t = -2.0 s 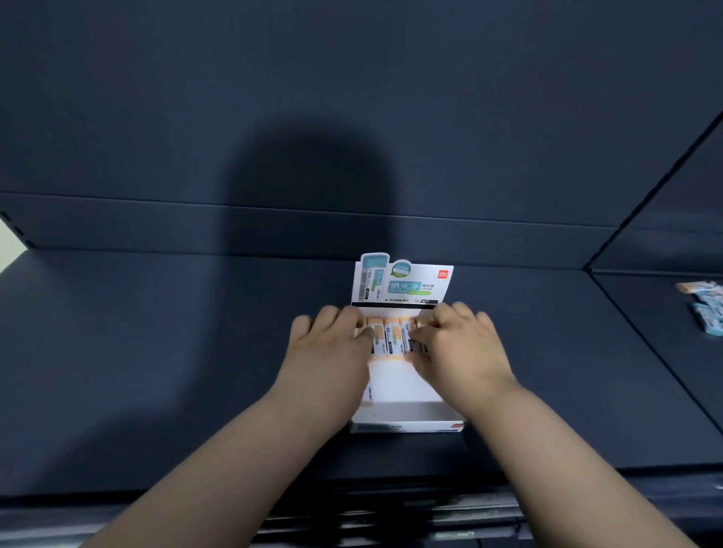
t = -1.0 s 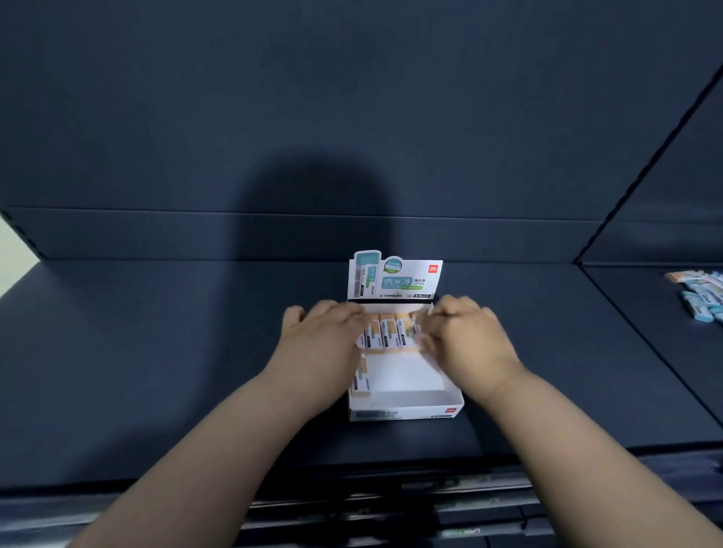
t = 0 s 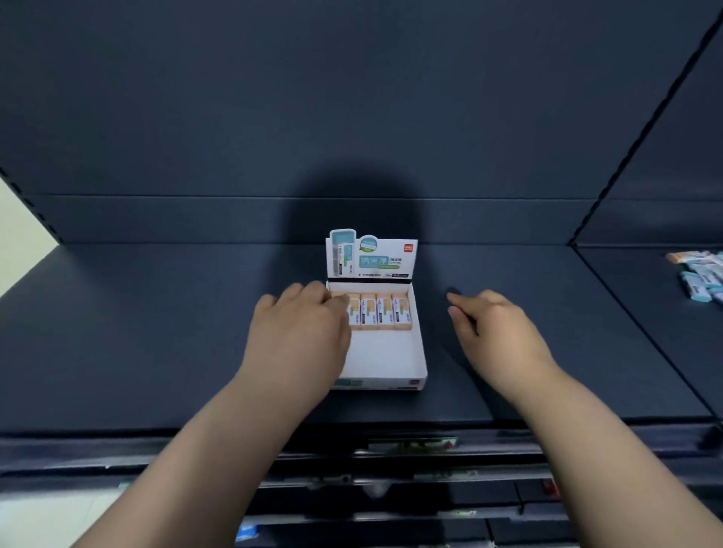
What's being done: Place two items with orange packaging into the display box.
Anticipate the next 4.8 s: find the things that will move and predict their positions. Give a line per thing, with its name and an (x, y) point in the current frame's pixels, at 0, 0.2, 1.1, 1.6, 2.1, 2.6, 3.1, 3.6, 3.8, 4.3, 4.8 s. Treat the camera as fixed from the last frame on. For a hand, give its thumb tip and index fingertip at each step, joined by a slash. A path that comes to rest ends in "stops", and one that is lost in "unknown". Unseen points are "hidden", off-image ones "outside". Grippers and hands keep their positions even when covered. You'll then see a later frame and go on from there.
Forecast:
left hand: (328, 330)/(333, 320) (405, 334)/(394, 339) outside/(707, 323) outside outside outside outside outside outside outside outside
right hand: (454, 304)/(448, 286) (493, 319)/(483, 301) outside outside outside outside outside outside outside outside outside

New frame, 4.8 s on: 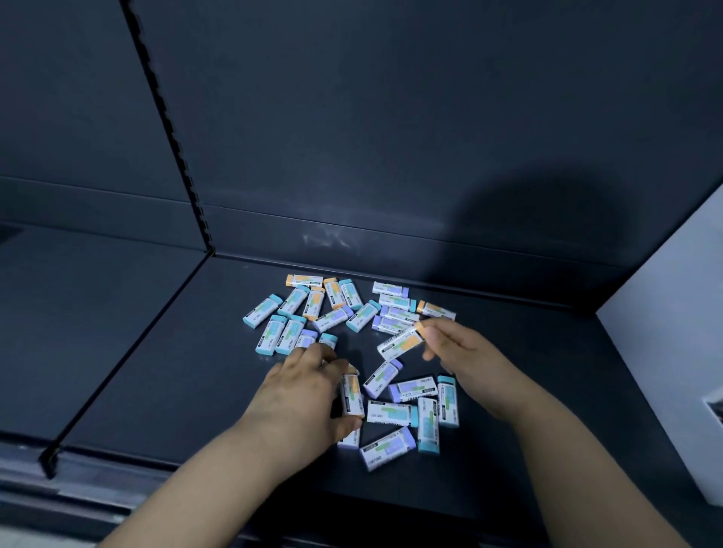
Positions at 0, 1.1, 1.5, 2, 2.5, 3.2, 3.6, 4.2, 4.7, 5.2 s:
orange-wrapped eraser: (352, 395) (346, 395) (345, 394) (280, 376) (111, 350) outside outside outside outside outside
orange-wrapped eraser: (401, 342) (384, 374) (387, 377) (306, 379) (115, 347) outside outside outside outside outside
left hand: (372, 406)/(364, 342) (363, 406)/(358, 341) (360, 406)/(355, 341) (265, 434)/(265, 365) (69, 400)/(98, 334) outside outside outside outside outside
right hand: (422, 328)/(406, 333) (390, 368)/(366, 349) (382, 403)/(374, 346) (289, 411)/(302, 344) (93, 367)/(112, 302) outside outside outside outside outside

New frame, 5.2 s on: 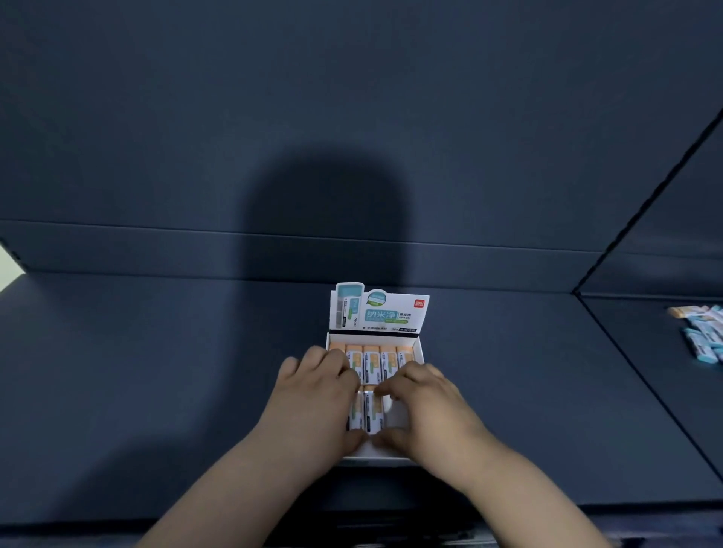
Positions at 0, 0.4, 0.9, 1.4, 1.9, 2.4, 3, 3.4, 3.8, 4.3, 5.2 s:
orange-wrapped eraser: outside outside outside outside outside outside outside outside outside (704, 330) outside
orange-wrapped eraser: (722, 320) (722, 320) (722, 320) (722, 320) (722, 320) (722, 320) (722, 320) (722, 320) (722, 320) (719, 317) outside
left hand: (376, 416)/(366, 369) (378, 407)/(372, 358) (401, 422)/(394, 409) (496, 424)/(499, 395) outside/(698, 356) outside/(717, 367) outside outside outside/(721, 313) outside/(696, 300) outside
right hand: (366, 427)/(364, 379) (389, 406)/(393, 347) (437, 405)/(433, 356) (569, 402)/(550, 356) outside/(705, 377) outside outside outside outside outside/(696, 302) outside

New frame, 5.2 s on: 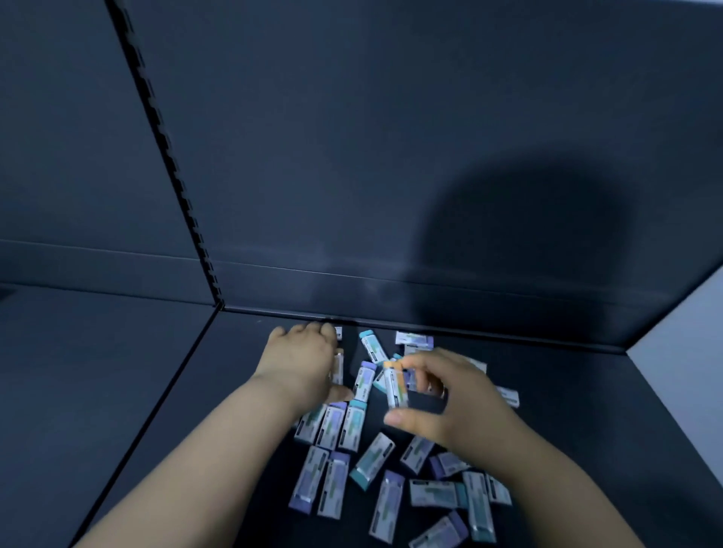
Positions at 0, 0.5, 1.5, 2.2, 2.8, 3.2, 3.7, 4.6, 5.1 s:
orange-wrapped eraser: (338, 367) (367, 456) (346, 470) (124, 457) (6, 486) outside outside outside outside
orange-wrapped eraser: (395, 385) (399, 481) (392, 476) (138, 463) (7, 468) outside outside outside outside
left hand: (358, 384)/(331, 334) (394, 511)/(361, 443) (360, 498)/(361, 415) (103, 508)/(144, 426) outside/(38, 455) outside outside outside outside
right hand: (377, 423)/(388, 377) (375, 520)/(389, 445) (381, 510)/(374, 428) (119, 499)/(146, 411) outside/(20, 420) outside outside outside outside

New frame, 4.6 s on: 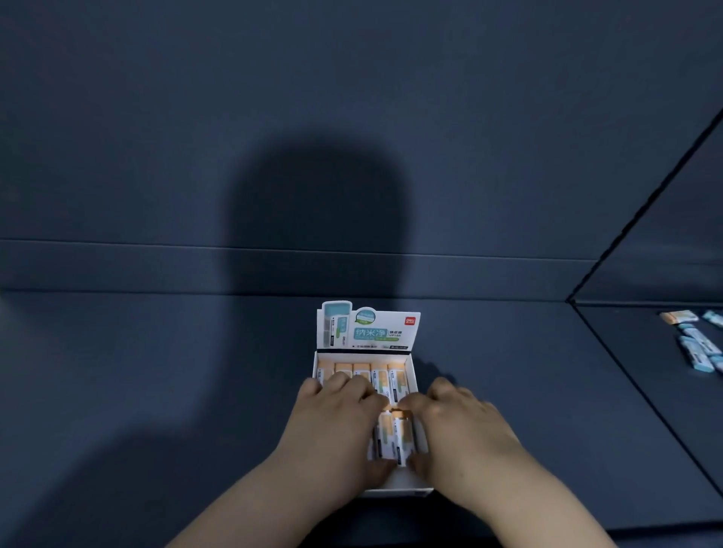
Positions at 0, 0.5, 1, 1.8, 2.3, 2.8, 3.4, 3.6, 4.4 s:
left hand: (396, 474)/(379, 441) (394, 449)/(398, 387) (397, 436)/(390, 398) (395, 440)/(390, 400) (374, 381)/(368, 341) (504, 394)/(482, 346) outside outside outside
right hand: (404, 439)/(390, 388) (398, 440)/(399, 391) (409, 437)/(399, 395) (398, 439)/(393, 396) (398, 393)/(404, 349) (505, 401)/(492, 350) outside outside outside

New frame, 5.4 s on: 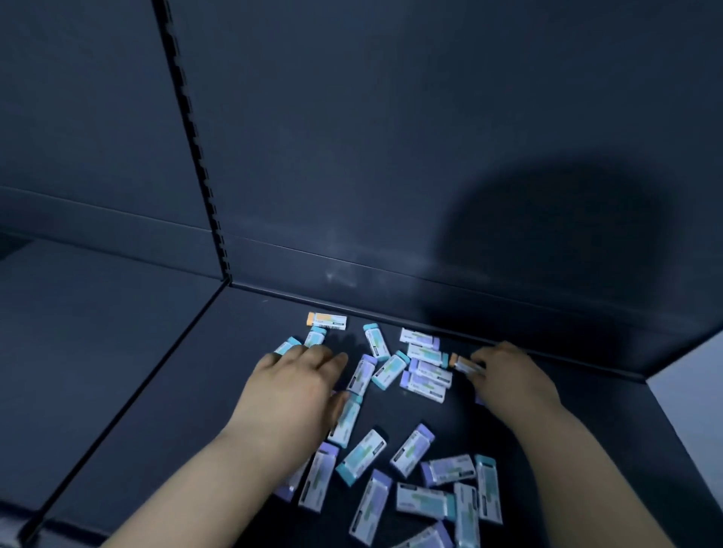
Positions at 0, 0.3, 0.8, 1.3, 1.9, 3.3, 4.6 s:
orange-wrapped eraser: (327, 321) (339, 322) (356, 326) (298, 438) (227, 441) outside outside
orange-wrapped eraser: (467, 365) (469, 360) (417, 376) (341, 438) (262, 449) outside outside
left hand: (335, 421)/(331, 380) (344, 318)/(346, 293) (351, 315)/(354, 300) (280, 449)/(298, 436) (195, 463)/(218, 428) outside outside
right hand: (469, 371)/(467, 364) (464, 360)/(464, 355) (408, 371)/(407, 348) (335, 441)/(336, 414) (256, 486)/(261, 448) outside outside

